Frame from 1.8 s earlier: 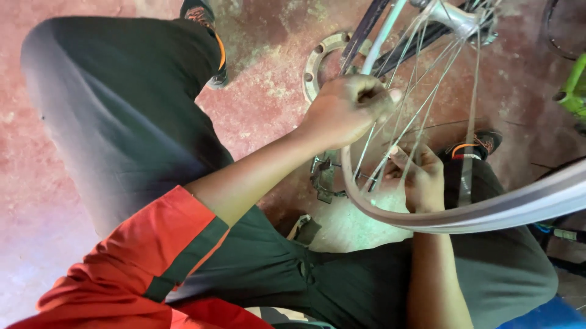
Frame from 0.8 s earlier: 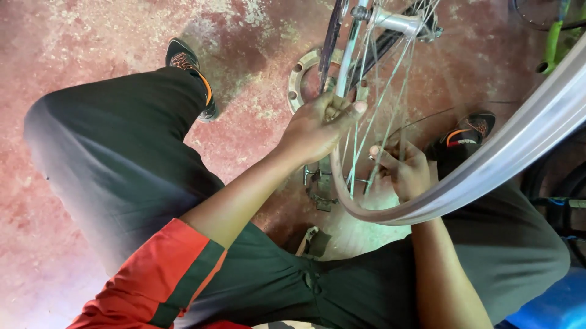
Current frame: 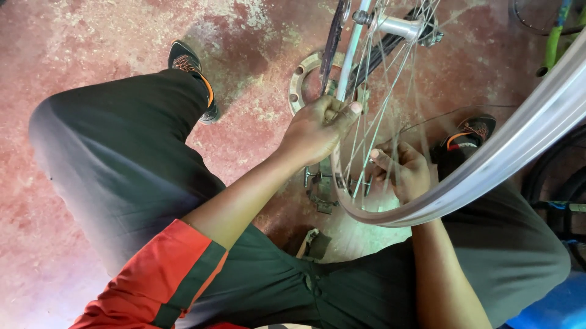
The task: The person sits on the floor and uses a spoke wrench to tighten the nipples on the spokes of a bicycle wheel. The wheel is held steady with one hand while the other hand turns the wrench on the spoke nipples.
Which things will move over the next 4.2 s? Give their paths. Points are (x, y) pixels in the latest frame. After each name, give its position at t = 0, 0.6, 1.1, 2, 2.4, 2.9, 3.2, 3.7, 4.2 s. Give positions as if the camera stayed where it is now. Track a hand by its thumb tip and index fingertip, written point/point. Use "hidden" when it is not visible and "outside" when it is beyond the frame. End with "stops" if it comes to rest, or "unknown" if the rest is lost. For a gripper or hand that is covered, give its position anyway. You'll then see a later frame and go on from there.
silver spoked bicycle wheel: (400, 27) (404, 25) (393, 38) (404, 34) (414, 28) (410, 30) stops
left hand: (355, 110)/(346, 119) (347, 110)/(333, 117) (374, 105)/(387, 141) (344, 114)/(347, 119) (312, 167)/(309, 160) (307, 171)/(305, 160) (313, 167)/(310, 159) (308, 170)/(309, 159) (317, 164)/(314, 150)

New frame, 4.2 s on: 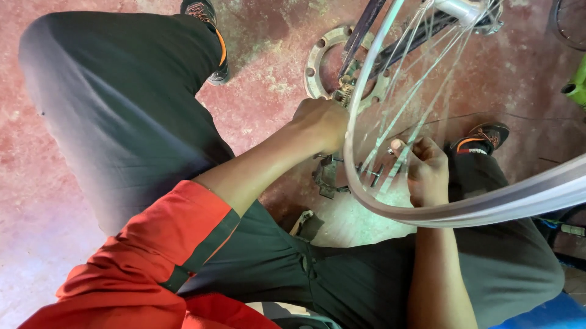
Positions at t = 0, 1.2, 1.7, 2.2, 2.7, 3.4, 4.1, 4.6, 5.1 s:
left hand: (332, 145)/(329, 130) (393, 76)/(391, 64) (405, 100)/(425, 88) (447, 77)/(481, 34) (394, 93)/(404, 100) (369, 102)/(376, 110) (370, 91)/(372, 82) (382, 101)/(378, 104) (386, 100)/(388, 105)

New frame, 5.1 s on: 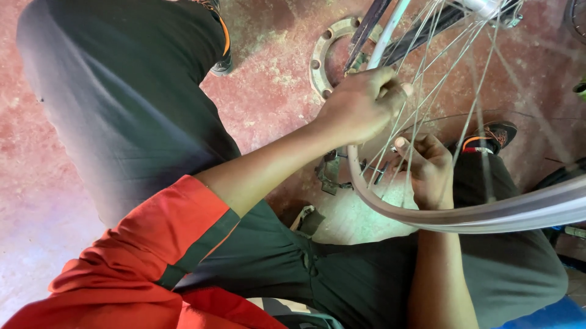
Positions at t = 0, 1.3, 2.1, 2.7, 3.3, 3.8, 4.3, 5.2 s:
round metal spoke wrench: (396, 148) (395, 148) (376, 156) (367, 161) (367, 161) (364, 162) (366, 165) (366, 168)
left hand: (397, 97)/(398, 103) (395, 109)/(395, 104) (383, 114)/(384, 114) (388, 127)/(385, 125) (391, 127)/(385, 129) (390, 129)/(385, 131) (389, 128)/(387, 128) (389, 128)/(387, 127)
right hand: (399, 138)/(402, 141) (399, 138)/(405, 143) (376, 157)/(382, 145) (366, 167)/(370, 152) (360, 172)/(369, 157) (364, 171)/(369, 155) (362, 174)/(370, 156) (375, 173)/(371, 154)

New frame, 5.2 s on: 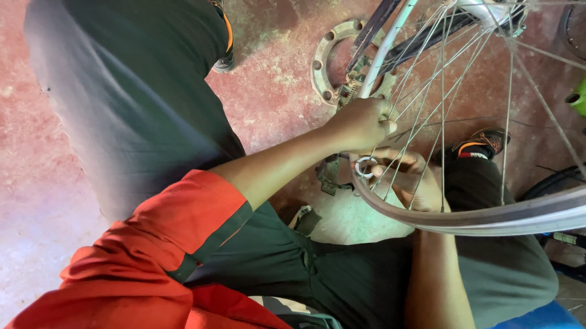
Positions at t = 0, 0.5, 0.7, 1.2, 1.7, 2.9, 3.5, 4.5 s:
round metal spoke wrench: (366, 167) (368, 169) (367, 170) (380, 167) (379, 174) (379, 175) (379, 173) (392, 162)
left hand: (390, 129)/(388, 128) (391, 131)/(389, 131) (389, 128)/(390, 129) (395, 121)/(385, 127) (391, 127)/(388, 127) (388, 131)/(387, 129) (384, 130)/(386, 126) (407, 126)/(392, 124)
right hand: (375, 173)/(372, 154) (377, 174)/(372, 153) (371, 174)/(369, 156) (387, 170)/(391, 161) (376, 182)/(382, 163) (373, 179)/(383, 162) (361, 186)/(378, 171) (403, 159)/(403, 147)

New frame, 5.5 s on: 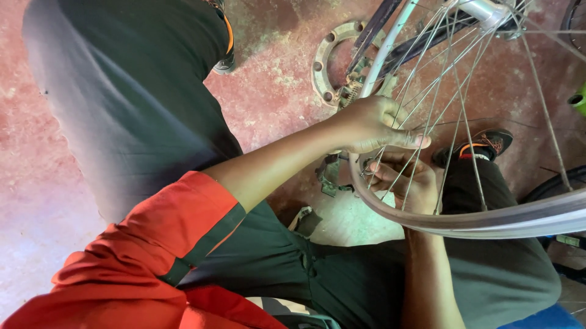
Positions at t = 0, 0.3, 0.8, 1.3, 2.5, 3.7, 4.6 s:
silver spoked bicycle wheel: (483, 11) (483, 11) (482, 11) (477, 15) (479, 13) (479, 13) (473, 25)
round metal spoke wrench: (370, 166) (369, 169) (368, 170) (368, 177) (378, 182) (379, 169) (444, 187)
left hand: (422, 143)/(400, 120) (424, 138)/(401, 119) (402, 128)/(400, 118) (406, 133)/(404, 127) (397, 157)/(367, 163) (389, 143)/(373, 151) (384, 141)/(375, 143)
right hand: (373, 164)/(381, 158) (373, 167)/(382, 162) (371, 169)/(382, 165) (377, 181)/(379, 170) (372, 177)/(385, 168) (382, 160)/(391, 150) (440, 187)/(451, 174)

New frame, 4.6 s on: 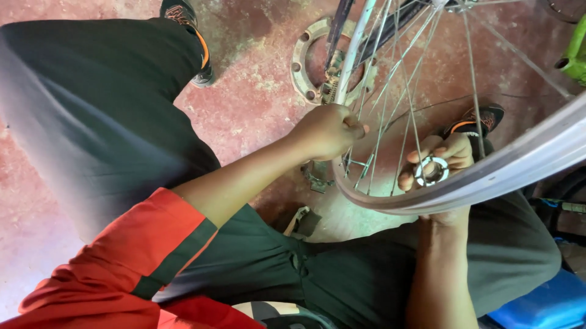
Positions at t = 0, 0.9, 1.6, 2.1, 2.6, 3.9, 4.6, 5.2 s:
silver spoked bicycle wheel: (428, 5) (429, 23) (430, 34) (426, 38) (423, 42) (417, 58) (423, 56) (445, 9)
round metal spoke wrench: (431, 172) (422, 178) (418, 174) (421, 173) hidden (434, 199) (410, 166) (362, 160)
left hand: (360, 133)/(354, 136) (360, 130)/(352, 134) (360, 131)/(353, 135) (360, 131)/(353, 135) (363, 131)/(351, 134) (362, 130)/(349, 133) (364, 133)/(354, 138) (370, 131)/(358, 147)
right hand: (427, 172)/(437, 157) (425, 182)/(434, 165) (430, 184)/(438, 166) (429, 186)/(439, 166) (432, 190)/(441, 169) (425, 200)/(440, 179) (412, 169)/(413, 154) (359, 156)/(366, 152)

